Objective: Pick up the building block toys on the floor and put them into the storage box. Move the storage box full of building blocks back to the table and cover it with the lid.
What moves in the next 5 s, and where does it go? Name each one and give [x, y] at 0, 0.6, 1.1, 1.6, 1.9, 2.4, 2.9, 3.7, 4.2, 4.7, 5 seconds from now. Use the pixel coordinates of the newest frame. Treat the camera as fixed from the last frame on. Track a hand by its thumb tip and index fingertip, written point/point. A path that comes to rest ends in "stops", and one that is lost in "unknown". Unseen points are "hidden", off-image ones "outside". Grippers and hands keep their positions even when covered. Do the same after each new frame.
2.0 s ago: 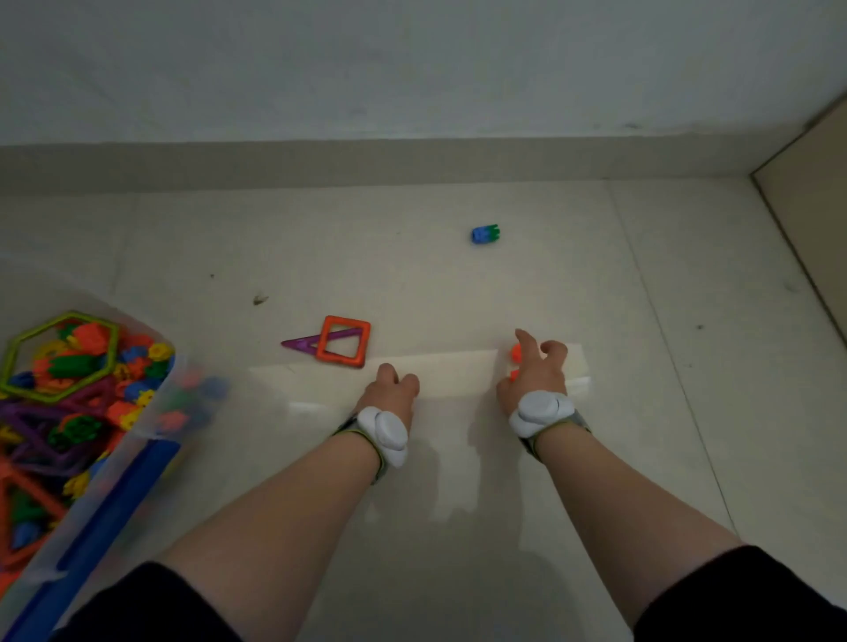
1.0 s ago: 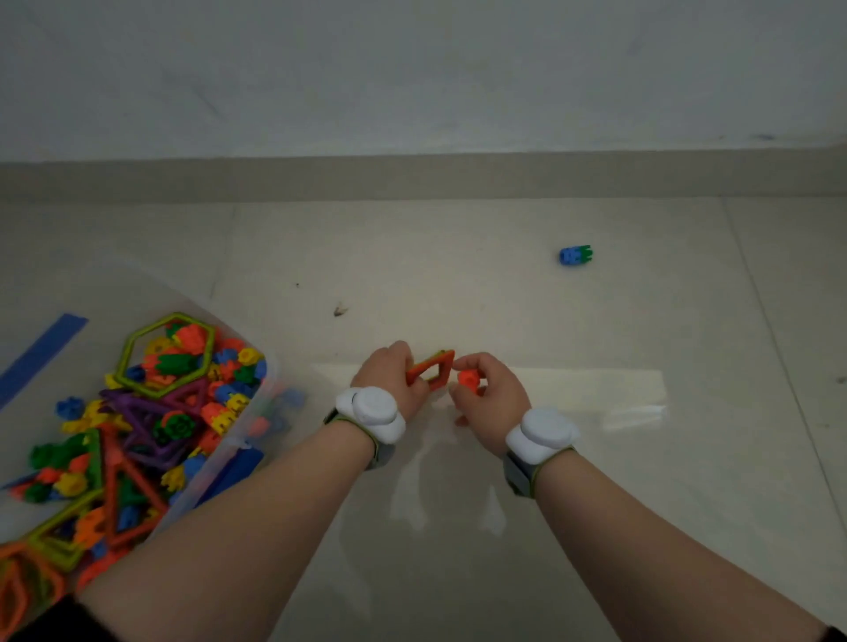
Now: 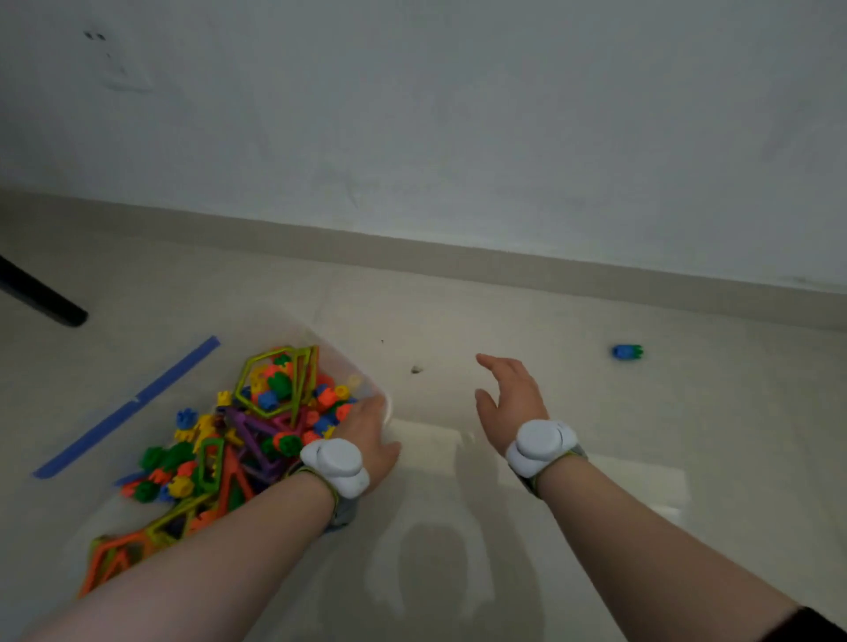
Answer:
orange square and purple triangle magnetic tiles: [306, 369] [476, 338] [502, 334] [517, 356] [510, 376] [510, 376] [536, 391] hidden hidden hidden hidden
blue and green building block: [627, 352] [627, 352] [619, 378] [543, 339] hidden hidden hidden hidden hidden hidden hidden
clear storage box with blue latches: [212, 457] [412, 399] [437, 390] [435, 421] [430, 427] [410, 459] [392, 441] hidden hidden hidden hidden
left hand: [400, 433]/[383, 387] [544, 392]/[539, 354] [561, 395]/[561, 357] [573, 438]/[581, 393] [450, 454]/[438, 402] [248, 511]/[209, 475] [142, 441]/[132, 388] unknown
right hand: [478, 389]/[477, 356] [639, 381]/[642, 352] [630, 387]/[618, 366] [545, 351]/[540, 318] [547, 369]/[541, 328] [567, 396]/[576, 365] [614, 413]/[612, 401] unknown

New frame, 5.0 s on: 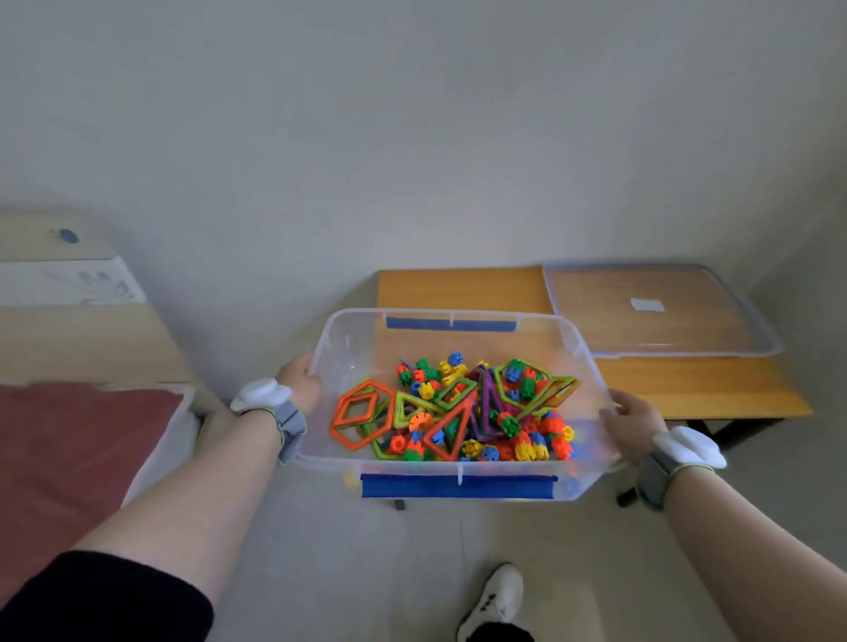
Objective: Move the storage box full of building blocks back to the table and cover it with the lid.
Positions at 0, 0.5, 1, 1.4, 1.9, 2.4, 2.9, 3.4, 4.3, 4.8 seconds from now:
orange square and purple triangle magnetic tiles: [553, 393] [524, 323] [522, 295] [512, 292] [512, 292] [512, 292] hidden hidden hidden hidden
clear storage box with blue latches: [454, 404] [445, 329] [448, 292] stops
clear plastic lid with blue rim: [651, 308] [651, 308] [651, 308] [651, 308] [651, 308] [649, 300] [701, 244] [643, 162] [450, 193] [449, 273]
left hand: [323, 368]/[331, 361] [322, 326]/[332, 311] [342, 280]/[335, 269] [428, 256]/[423, 230] [592, 294]/[595, 267] [627, 316]/[619, 293] [649, 215]/[638, 209] [557, 134]/[536, 115] [309, 158]/[308, 153] [344, 263]/[347, 262]
right hand: [606, 407]/[602, 389] [564, 331]/[565, 321] [561, 299]/[561, 287] [570, 289]/[573, 271] [645, 356]/[635, 348] [676, 325]/[656, 322] [763, 214]/[775, 196] [754, 60]/[756, 37] [585, 179]/[597, 165] [560, 260]/[574, 252]

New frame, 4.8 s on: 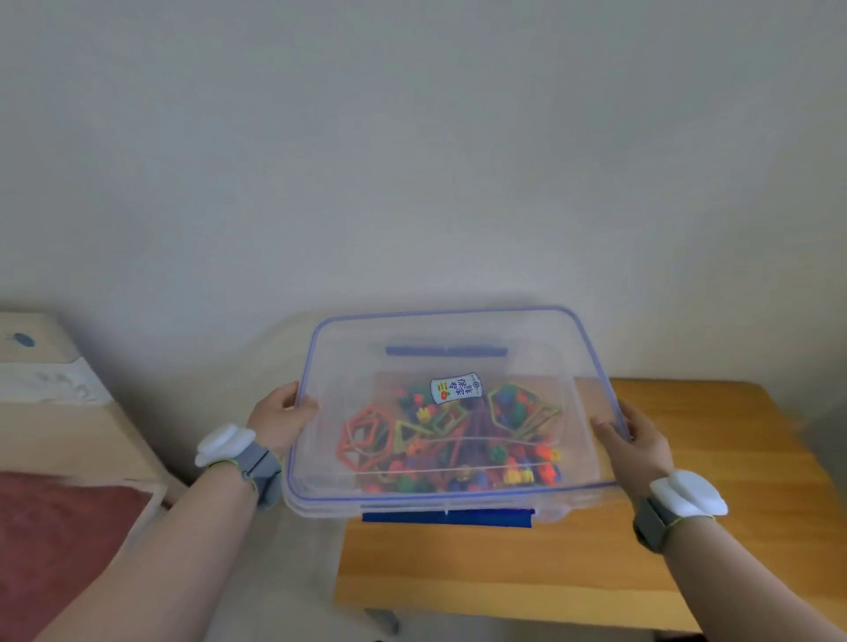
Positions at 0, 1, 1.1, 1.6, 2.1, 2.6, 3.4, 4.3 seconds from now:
clear storage box with blue latches: [447, 439] [447, 439] [447, 439] [498, 460] [505, 490] [533, 537] [518, 506] [524, 517]
clear plastic lid with blue rim: [454, 397] [456, 425] [462, 429] [498, 438] [486, 447] [490, 487] [484, 459] [487, 473]
left hand: [318, 405]/[322, 405] [333, 421]/[311, 407] [338, 422]/[320, 407] [378, 410]/[368, 404] [415, 490]/[345, 501] [464, 542]/[415, 547] [464, 513]/[398, 532] [443, 498]/[403, 495]
right hand: [594, 419]/[611, 402] [582, 452]/[603, 433] [590, 461]/[610, 438] [641, 482]/[663, 461] [625, 531]/[637, 535] [673, 512]/[700, 488] [601, 434]/[607, 419] [603, 487]/[599, 505]

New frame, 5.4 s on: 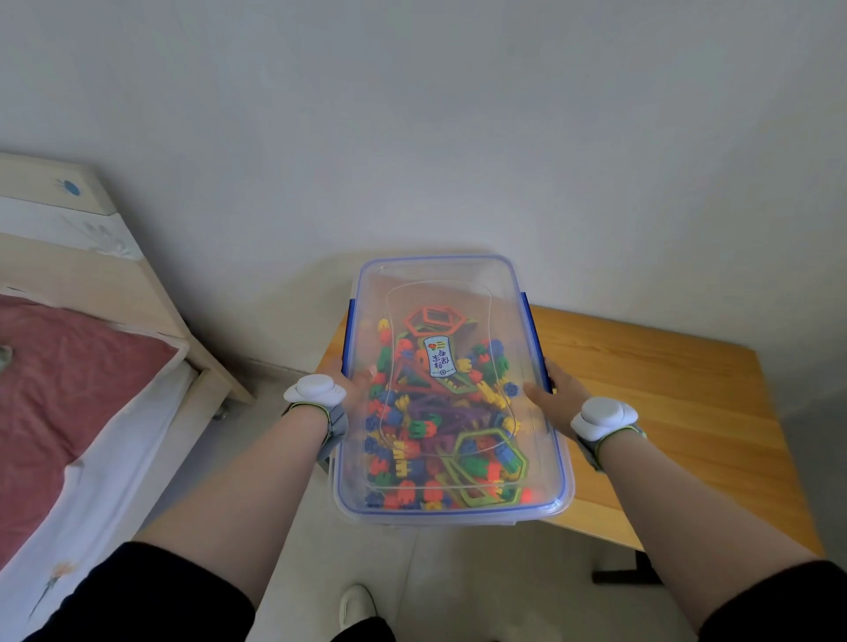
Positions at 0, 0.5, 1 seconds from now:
clear storage box with blue latches: [445, 397] [455, 398] [497, 367]
clear plastic lid with blue rim: [442, 371] [451, 370] [497, 346]
left hand: [376, 364]/[348, 354] [383, 386]/[361, 377] [477, 392]/[479, 412]
right hand: [524, 381]/[545, 357] [535, 382]/[547, 345] [510, 469]/[511, 400]

